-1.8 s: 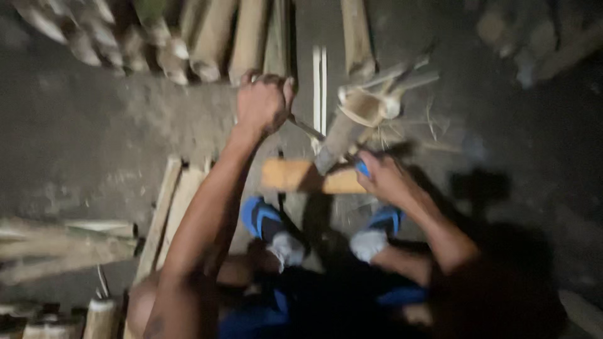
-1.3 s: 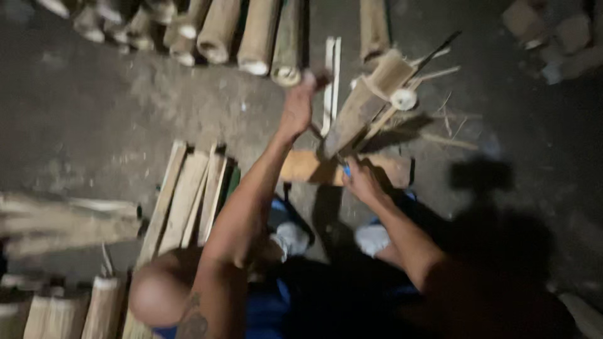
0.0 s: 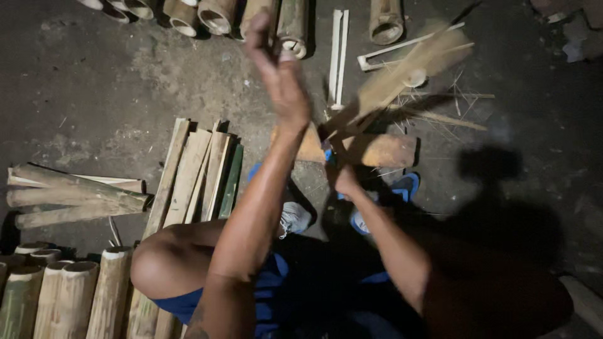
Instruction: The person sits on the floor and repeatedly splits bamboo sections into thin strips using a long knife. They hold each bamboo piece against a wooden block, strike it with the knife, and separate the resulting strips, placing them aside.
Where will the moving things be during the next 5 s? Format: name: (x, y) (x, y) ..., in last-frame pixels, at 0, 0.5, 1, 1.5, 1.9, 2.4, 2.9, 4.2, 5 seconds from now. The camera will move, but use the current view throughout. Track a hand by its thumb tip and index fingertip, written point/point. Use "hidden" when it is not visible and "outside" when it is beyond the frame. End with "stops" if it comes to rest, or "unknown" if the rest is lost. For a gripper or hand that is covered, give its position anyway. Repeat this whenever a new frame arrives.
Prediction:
long knife with blue handle: (324, 143) (324, 139) (342, 84) (342, 126) (328, 122) (332, 133) (301, 114) (337, 151) (319, 133)
short bamboo slat: (287, 80) (284, 70) (285, 70) (297, 67) (295, 61) (283, 103) (289, 117) (281, 113) (292, 101)
split bamboo strip: (396, 80) (376, 66) (377, 58) (377, 58) (390, 39) (347, 58) stops
left hand: (287, 54)/(265, 22) (296, 50)/(264, 18) (288, 41)/(253, 7) (309, 50)/(287, 16) (293, 37)/(272, 6) (257, 59)/(243, 54) (274, 89)/(265, 86) (234, 74)/(227, 63) (285, 75)/(274, 72)
right hand: (327, 168)/(331, 163) (325, 165)/(328, 165) (346, 138)/(348, 128) (346, 143)/(350, 133) (339, 166)/(344, 159) (347, 169)/(352, 163) (338, 175)/(338, 175) (338, 166)/(342, 166) (335, 168)/(336, 170)

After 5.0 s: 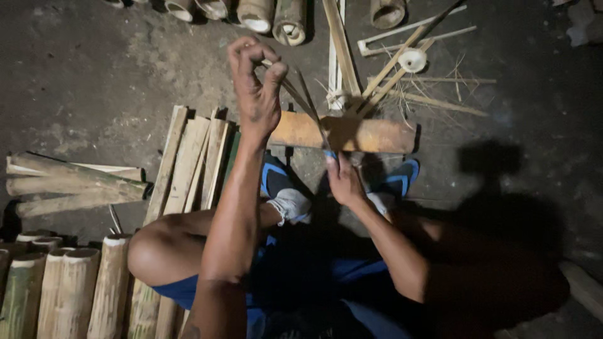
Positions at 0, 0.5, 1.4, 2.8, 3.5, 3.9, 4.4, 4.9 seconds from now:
long knife with blue handle: (318, 127) (305, 115) (346, 150) (304, 112) (295, 97) (327, 130) (310, 115) (335, 137)
short bamboo slat: (290, 92) (293, 94) (261, 60) (276, 94) (278, 87) (283, 81) (282, 82) (268, 78)
left hand: (284, 67)/(273, 64) (275, 57)/(265, 57) (271, 75)/(244, 57) (235, 60)/(256, 65) (276, 72)/(233, 45) (276, 55)/(244, 25) (268, 51)/(228, 47) (267, 68)/(248, 66)
right hand: (335, 161)/(336, 163) (322, 151)/(323, 148) (349, 167)/(346, 178) (336, 164)/(336, 168) (328, 160)/(330, 162) (339, 151)/(344, 153) (323, 150)/(325, 148) (337, 154)/(342, 160)

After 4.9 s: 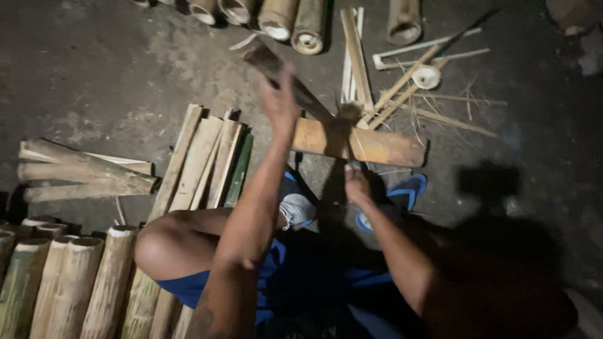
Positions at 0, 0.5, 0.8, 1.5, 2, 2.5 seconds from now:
long knife with blue handle: (347, 146) (300, 134) (263, 157) (246, 168) (257, 134) (394, 100)
short bamboo slat: (287, 83) (211, 81) (167, 144) (118, 141) stops
wide pale bamboo slat: (196, 164) (196, 164) (196, 164) (202, 189) (204, 142) (339, 40)
left hand: (292, 74)/(274, 69) (245, 113)/(223, 116) (208, 159)/(190, 167) (223, 175)/(220, 175) (214, 151)/(194, 146) (338, 110)/(311, 73)
right hand: (348, 163)/(352, 169) (323, 167)/(326, 180) (292, 183)/(297, 194) (278, 197)/(288, 203) (288, 186)/(296, 190) (389, 172)/(394, 158)

